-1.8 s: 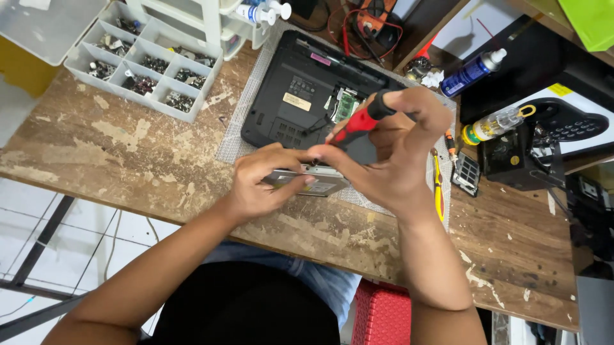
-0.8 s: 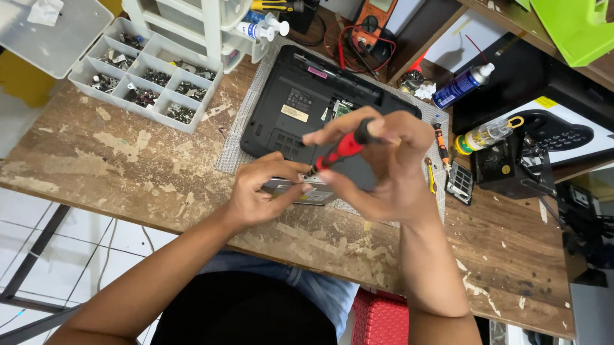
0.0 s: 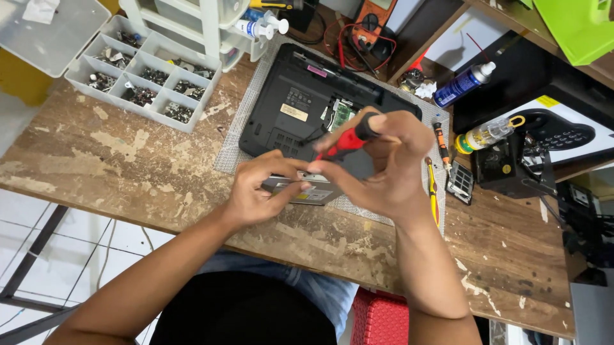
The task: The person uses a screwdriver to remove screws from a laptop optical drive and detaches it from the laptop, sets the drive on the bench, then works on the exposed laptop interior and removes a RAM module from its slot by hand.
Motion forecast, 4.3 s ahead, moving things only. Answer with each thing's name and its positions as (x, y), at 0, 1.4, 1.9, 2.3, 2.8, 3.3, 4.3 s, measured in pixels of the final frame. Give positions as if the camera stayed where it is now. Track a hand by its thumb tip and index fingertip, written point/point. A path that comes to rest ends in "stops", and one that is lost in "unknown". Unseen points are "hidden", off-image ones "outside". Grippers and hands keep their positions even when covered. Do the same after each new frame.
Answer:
red and black screwdriver: (345, 143) (348, 141) (343, 145) (343, 131) (345, 141) (348, 147) (340, 165)
right hand: (314, 169)/(375, 128) (322, 162)/(380, 126) (323, 168)/(368, 132) (317, 153)/(367, 107) (324, 166)/(372, 126) (336, 161)/(329, 146) (330, 176)/(327, 179)

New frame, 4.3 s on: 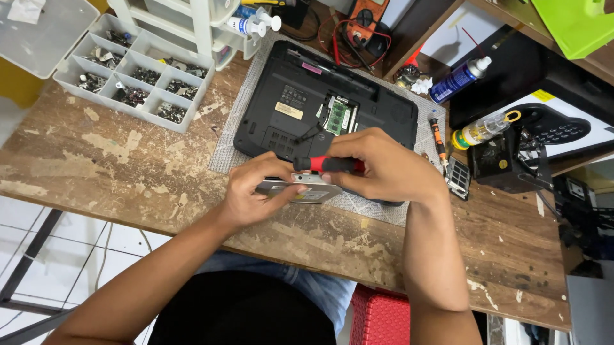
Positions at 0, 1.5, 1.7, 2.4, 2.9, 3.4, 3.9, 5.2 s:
red and black screwdriver: (334, 164) (337, 175) (341, 150) (341, 121) (340, 125) (335, 137) (332, 135) (337, 169)
right hand: (324, 175)/(322, 178) (333, 185)/(321, 184) (324, 164)/(317, 155) (329, 135)/(401, 59) (327, 138)/(368, 81) (331, 156)/(360, 102) (316, 158)/(352, 95) (324, 190)/(318, 180)

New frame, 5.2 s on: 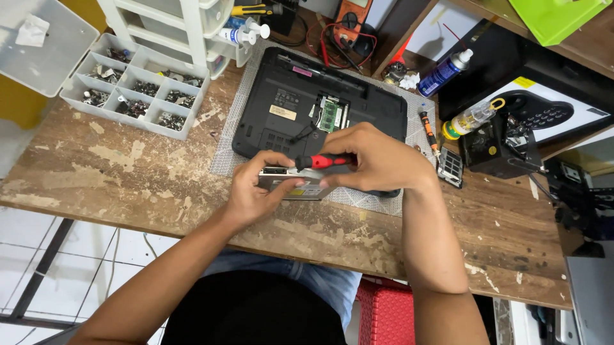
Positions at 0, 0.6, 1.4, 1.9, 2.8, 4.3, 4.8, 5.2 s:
red and black screwdriver: (331, 161) (334, 161) (354, 130) (410, 103) (461, 121) (383, 104) (345, 116) (346, 119)
left hand: (300, 180)/(289, 168) (299, 176)/(290, 167) (301, 177)/(296, 174) (301, 179)/(294, 172) (291, 180)/(275, 171) (294, 173)/(295, 167) stops
right hand: (320, 182)/(314, 173) (326, 177)/(313, 167) (340, 138)/(330, 128) (400, 105)/(409, 98) (472, 130)/(456, 118) (390, 102)/(407, 59) (354, 115)/(359, 70) (355, 116)/(361, 72)

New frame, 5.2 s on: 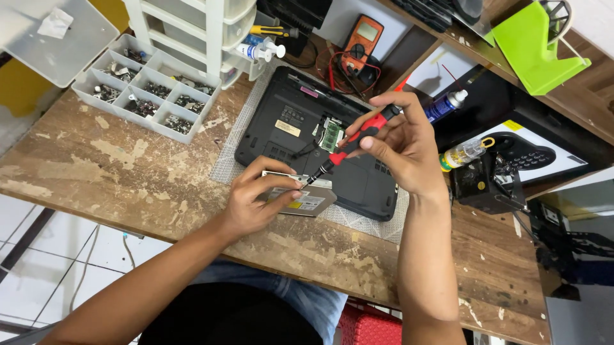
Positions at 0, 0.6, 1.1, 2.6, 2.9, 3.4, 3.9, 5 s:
red and black screwdriver: (355, 142) (356, 147) (354, 163) (378, 140) (377, 140) (374, 150) (370, 143) (374, 147)
right hand: (364, 139)/(373, 100) (361, 146)/(373, 106) (359, 167)/(375, 129) (370, 152)/(412, 117) (369, 152)/(410, 119) (374, 157)/(409, 135) (344, 163)/(400, 124) (344, 165)/(410, 128)

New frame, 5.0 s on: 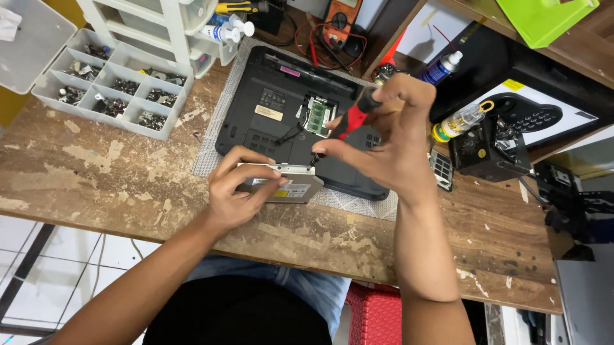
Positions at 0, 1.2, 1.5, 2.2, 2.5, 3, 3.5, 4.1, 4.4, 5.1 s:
red and black screwdriver: (347, 125) (346, 118) (348, 121) (346, 122) (348, 120) (343, 121) (341, 113) (329, 118) (329, 120) (324, 128)
silver laptop optical drive: (281, 184) (281, 185) (282, 184) (281, 184) (281, 184) (275, 178) (274, 182) (267, 172) (269, 175) (274, 174)
left hand: (283, 178)/(277, 174) (283, 180)/(276, 174) (285, 179)/(277, 174) (284, 176)/(276, 172) (284, 174)/(276, 171) (276, 173)/(267, 164) (277, 181)/(261, 169) (271, 170)/(257, 157) (275, 177)/(259, 168) (279, 174)/(268, 168)
right hand: (319, 147)/(383, 99) (319, 139)/(376, 94) (320, 133)/(385, 94) (335, 136)/(378, 101) (332, 137)/(380, 98) (335, 131)/(379, 97) (331, 131)/(371, 84) (326, 134)/(356, 90) (321, 139)/(357, 93) (314, 147)/(347, 109)

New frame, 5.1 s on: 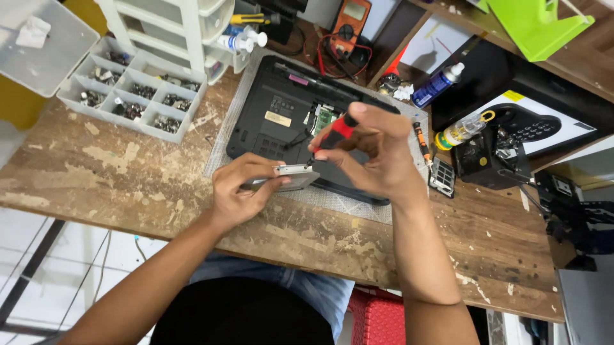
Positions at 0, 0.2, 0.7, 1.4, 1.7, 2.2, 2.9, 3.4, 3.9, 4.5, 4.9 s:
red and black screwdriver: (334, 135) (392, 130) (464, 115) (463, 131) (458, 134) (449, 138) (438, 91) (450, 113) (450, 124) (456, 116) (436, 91)
left hand: (287, 178)/(278, 172) (289, 182)/(280, 177) (284, 178)/(274, 174) (285, 179)/(276, 170) (284, 177)/(274, 167) (285, 176)/(278, 168) (282, 169)/(277, 166) (279, 173)/(272, 167) (278, 172)/(268, 165) (277, 176)/(267, 167) (271, 169)/(272, 169)
right hand: (323, 153)/(356, 118) (375, 152)/(430, 103) (449, 125)/(461, 109) (453, 140)/(457, 131) (449, 146)/(451, 138) (445, 150)/(441, 141) (433, 97)/(484, 36) (437, 122)/(456, 93) (443, 133)/(453, 115) (453, 124)/(458, 103) (435, 95)/(468, 54)

